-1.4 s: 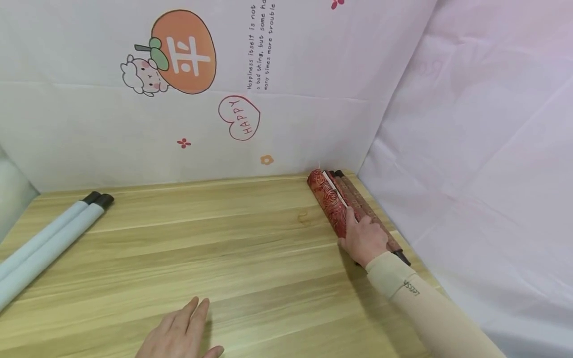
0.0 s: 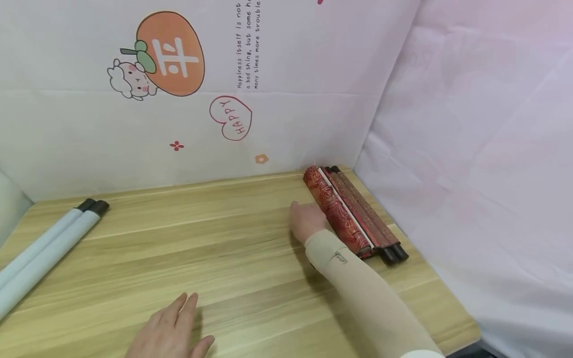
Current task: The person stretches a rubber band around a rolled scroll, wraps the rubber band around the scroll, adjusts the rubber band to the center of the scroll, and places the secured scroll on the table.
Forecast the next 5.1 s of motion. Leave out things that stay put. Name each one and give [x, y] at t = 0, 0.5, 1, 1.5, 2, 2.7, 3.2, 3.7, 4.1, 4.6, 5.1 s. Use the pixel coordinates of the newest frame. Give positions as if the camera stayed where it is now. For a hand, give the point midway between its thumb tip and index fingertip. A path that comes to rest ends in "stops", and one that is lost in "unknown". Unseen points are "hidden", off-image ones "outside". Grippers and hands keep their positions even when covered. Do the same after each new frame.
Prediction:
yellow rubber band: hidden hidden hidden hidden [236, 241] [197, 281] [204, 277] [200, 286] [208, 284] [200, 282] [207, 285]
left hand: [209, 318] [210, 317] [208, 313] [204, 304] [205, 284] [208, 282] [206, 284] [194, 276] [214, 284] stops
right hand: [302, 211] [301, 218] [304, 221] [295, 222] [242, 242] [208, 276] [218, 260] [221, 281] [216, 267] [197, 287] [202, 281]

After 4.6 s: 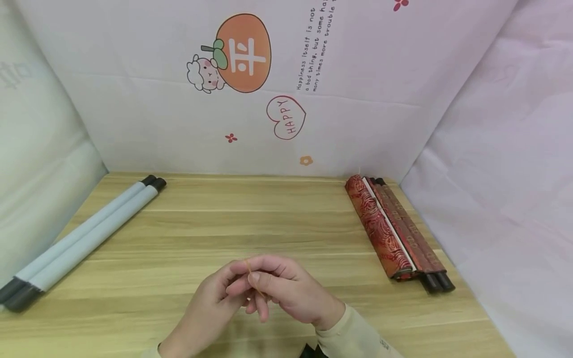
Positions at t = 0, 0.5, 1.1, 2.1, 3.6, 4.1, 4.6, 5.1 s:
light blue rolled scroll: [92, 233] [92, 233] [92, 233] [87, 228] [96, 234] [113, 225] [132, 232] [137, 236]
yellow rubber band: [250, 271] [254, 276] [258, 271] [264, 275] [262, 281] [262, 283] [264, 284] [266, 281]
left hand: [262, 278] [260, 276] [206, 249] [125, 211] [132, 223] [151, 213] [170, 217] [183, 220]
right hand: [248, 276] [252, 271] [256, 275] [263, 279] [261, 283] [261, 286] [263, 286] [265, 283]

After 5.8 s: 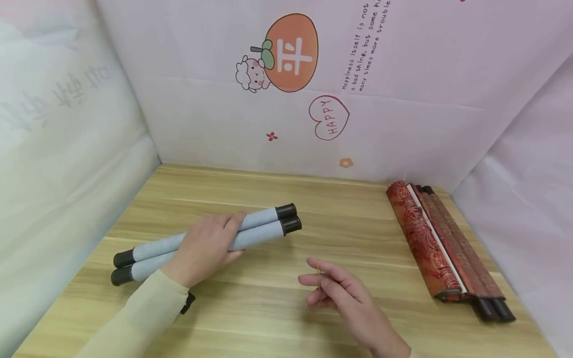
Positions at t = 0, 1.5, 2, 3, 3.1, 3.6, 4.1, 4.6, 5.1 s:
light blue rolled scroll: [209, 243] [235, 272] [239, 272] [240, 274] [239, 274] [243, 275] stops
left hand: [250, 232] [278, 272] [282, 275] [282, 275] [283, 275] [285, 275] [286, 276] [297, 276] [297, 274]

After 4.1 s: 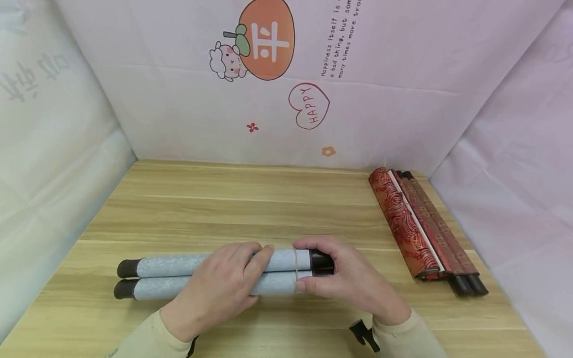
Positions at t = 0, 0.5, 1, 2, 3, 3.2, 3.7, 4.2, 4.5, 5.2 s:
light blue rolled scroll: [225, 273] [225, 274] [225, 275] [223, 273] [223, 270] [225, 268] [226, 261] [216, 252] stops
yellow rubber band: [296, 266] [295, 267] [293, 268] [289, 252] [291, 252] [290, 253] [296, 255] [293, 252] [285, 280] [287, 267]
left hand: [269, 269] [280, 269] [281, 267] [277, 255] [274, 250] [274, 248] [268, 240] [257, 229] stops
right hand: [301, 264] [299, 258] [302, 252] [297, 256] [304, 268] [304, 279] [301, 288] [300, 288] [298, 323] [334, 316]

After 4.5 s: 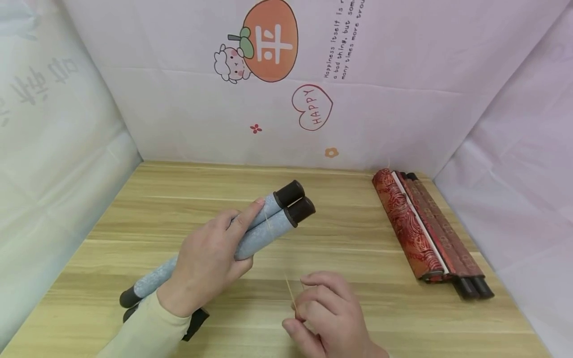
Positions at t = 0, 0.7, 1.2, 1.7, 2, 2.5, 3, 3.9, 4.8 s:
light blue rolled scroll: [219, 252] [221, 250] [230, 252] [234, 258] [231, 260] [221, 261] [209, 261] [211, 245] [221, 247]
yellow rubber band: [287, 279] [289, 266] [291, 262] [304, 278] [313, 288] [314, 284] [297, 283] [293, 232] [292, 236]
left hand: [259, 227] [257, 228] [259, 238] [265, 250] [266, 254] [260, 263] [264, 255] [271, 235] [275, 238]
right hand: [300, 322] [337, 315] [345, 272] [340, 263] [332, 260] [325, 251] [311, 241] [293, 226] [293, 244]

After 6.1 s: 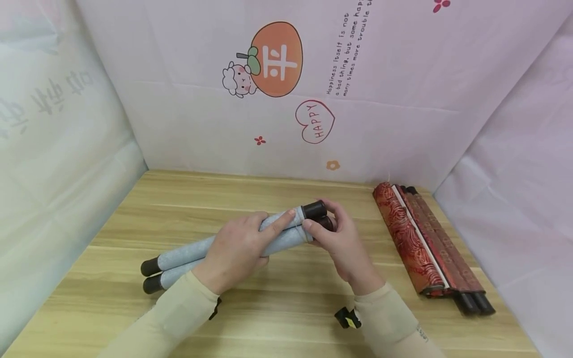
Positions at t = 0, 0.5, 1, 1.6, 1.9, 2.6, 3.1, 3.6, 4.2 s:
light blue rolled scroll: [239, 247] [243, 251] [245, 253] [258, 254] [256, 254] [253, 258] [255, 257] [257, 258] [271, 258]
left hand: [286, 235] [290, 238] [289, 237] [285, 234] [284, 235] [282, 237] [285, 237] [287, 238] [297, 243]
right hand: [316, 211] [307, 223] [300, 229] [313, 226] [311, 229] [312, 225] [320, 230] [314, 237] [319, 212]

